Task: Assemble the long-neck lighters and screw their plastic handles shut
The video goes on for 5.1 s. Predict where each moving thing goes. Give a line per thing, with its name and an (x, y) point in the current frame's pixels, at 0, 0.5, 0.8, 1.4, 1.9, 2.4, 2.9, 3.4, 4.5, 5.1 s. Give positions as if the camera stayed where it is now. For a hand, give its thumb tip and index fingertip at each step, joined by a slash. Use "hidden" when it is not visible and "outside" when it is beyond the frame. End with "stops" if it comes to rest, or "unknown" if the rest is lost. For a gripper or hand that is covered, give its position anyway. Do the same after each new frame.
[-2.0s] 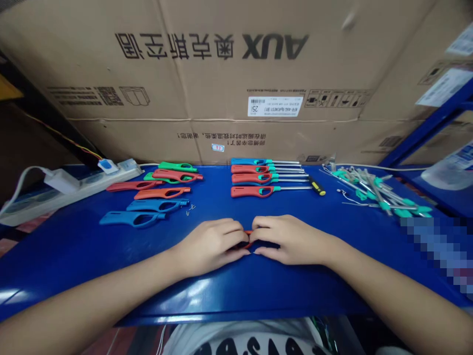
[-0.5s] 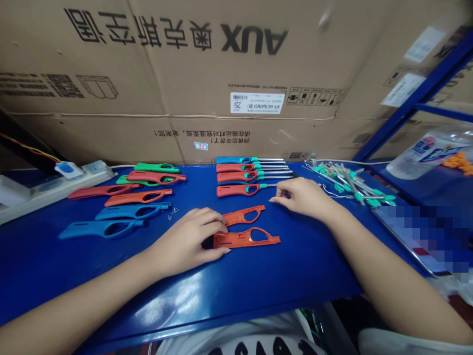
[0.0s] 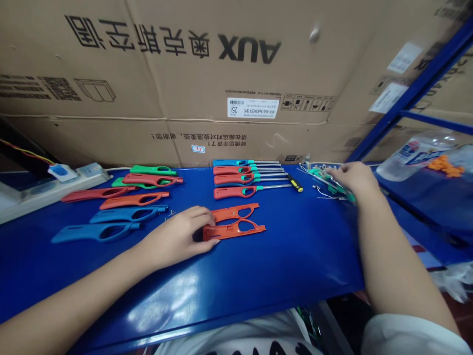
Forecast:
red lighter handle half: (233, 231) (228, 229) (226, 229) (224, 228) (222, 228) (216, 231) stops
metal lighter neck tube with wires: hidden hidden hidden hidden (351, 170) (322, 167) (261, 211) (246, 233) (240, 239) (252, 234)
left hand: (215, 239)/(216, 230) (213, 239)/(211, 231) (210, 239)/(205, 232) (207, 238)/(202, 233) (207, 238)/(200, 234) (199, 240)/(195, 234) (218, 228)/(214, 195) (223, 242)/(231, 231) (225, 245)/(231, 244) (235, 252)/(239, 234)
right hand: (327, 171)/(334, 179) (338, 182)/(344, 181) (343, 177)/(348, 176) (338, 175)/(343, 173) (340, 167)/(346, 165) (315, 163)/(313, 165) (252, 216)/(239, 205) (239, 240)/(231, 236) (239, 242)/(238, 242) (236, 238)/(260, 243)

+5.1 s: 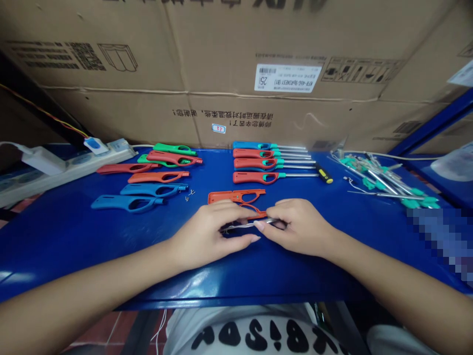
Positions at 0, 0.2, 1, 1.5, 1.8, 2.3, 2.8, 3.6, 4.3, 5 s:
metal lighter neck tube with wires: (275, 222) (282, 210) (283, 207) (276, 207) (276, 208) (276, 209) (276, 211) (278, 210) (284, 212) (299, 212)
left hand: (256, 239)/(261, 220) (242, 200)/(251, 211) (238, 207)/(242, 202) (234, 207)/(240, 207) (232, 210)/(240, 209) (232, 211)/(240, 210) (230, 211)/(239, 212) (233, 223)/(242, 214) (241, 228)/(250, 221) (243, 229)/(253, 221)
right hand: (257, 224)/(281, 232) (266, 211)/(291, 219) (268, 212)/(292, 215) (274, 208)/(272, 209) (273, 209)/(275, 210) (270, 210)/(271, 212) (273, 212)/(275, 214) (276, 211)/(278, 213) (272, 216)/(276, 214) (259, 213)/(261, 220)

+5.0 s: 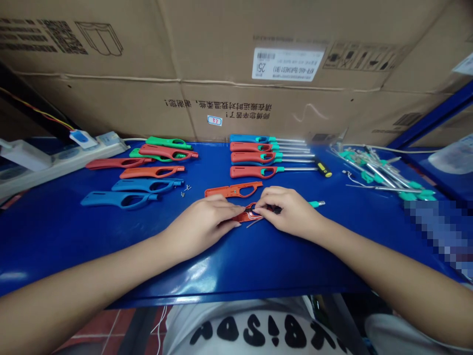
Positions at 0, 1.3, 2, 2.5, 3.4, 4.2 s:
green plastic trigger: hidden hidden (368, 179) (315, 165) (260, 202) (249, 214)
right hand: (257, 209)/(259, 215) (291, 172)/(290, 174) (354, 173)/(372, 171) (315, 158)/(319, 158) (272, 203)/(271, 205) (259, 214)/(262, 218)

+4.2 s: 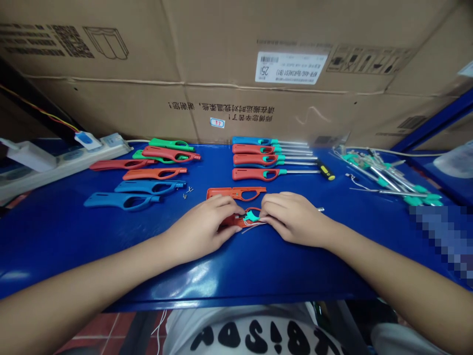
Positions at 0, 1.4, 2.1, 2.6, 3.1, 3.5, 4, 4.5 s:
red lighter handle half: (236, 221) (237, 221) (241, 218) (242, 216) (247, 218) stops
metal lighter neck tube with wires: hidden hidden (278, 215) hidden hidden hidden (291, 213) (291, 213)
right hand: (262, 217)/(264, 221) (267, 220)/(263, 223) (276, 206)/(273, 208) (261, 225)/(257, 221) (264, 215)/(264, 216) (264, 213)/(264, 211) (268, 222)/(266, 224) (267, 222)/(263, 226)

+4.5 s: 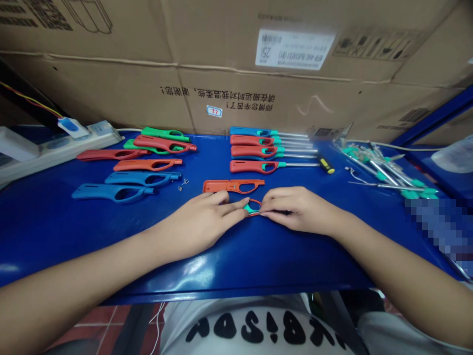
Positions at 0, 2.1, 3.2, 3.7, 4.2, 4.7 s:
clear gas tank with valve: hidden (365, 151) (238, 193) (236, 204) (235, 207) (235, 208)
left hand: (233, 222)/(246, 214) (229, 220)/(240, 214) (247, 200)/(246, 197) (247, 208)/(249, 209) (245, 209)/(249, 210) (245, 211)/(249, 211)
right hand: (265, 215)/(260, 219) (361, 158)/(359, 160) (266, 230)/(259, 233) (255, 210)/(258, 211) stops

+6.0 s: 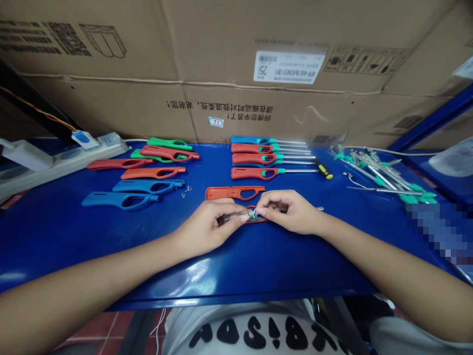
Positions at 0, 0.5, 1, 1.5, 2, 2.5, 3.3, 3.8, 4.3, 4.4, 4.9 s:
left hand: (248, 217)/(253, 220) (250, 218)/(255, 220) (250, 217)/(256, 217) (249, 216)/(254, 216) (252, 217)/(260, 217) (252, 216)/(258, 215) (249, 214)/(254, 214) (251, 215)/(255, 219) (236, 214)/(239, 212) (236, 217)/(238, 217) (235, 219)/(236, 217)
right hand: (256, 213)/(259, 216) (256, 214)/(260, 218) (256, 207)/(261, 214) (257, 210)/(260, 214) (257, 210)/(260, 216) (256, 210)/(259, 214) (256, 206)/(258, 210) (255, 208)/(258, 212) (259, 202)/(260, 206) stops

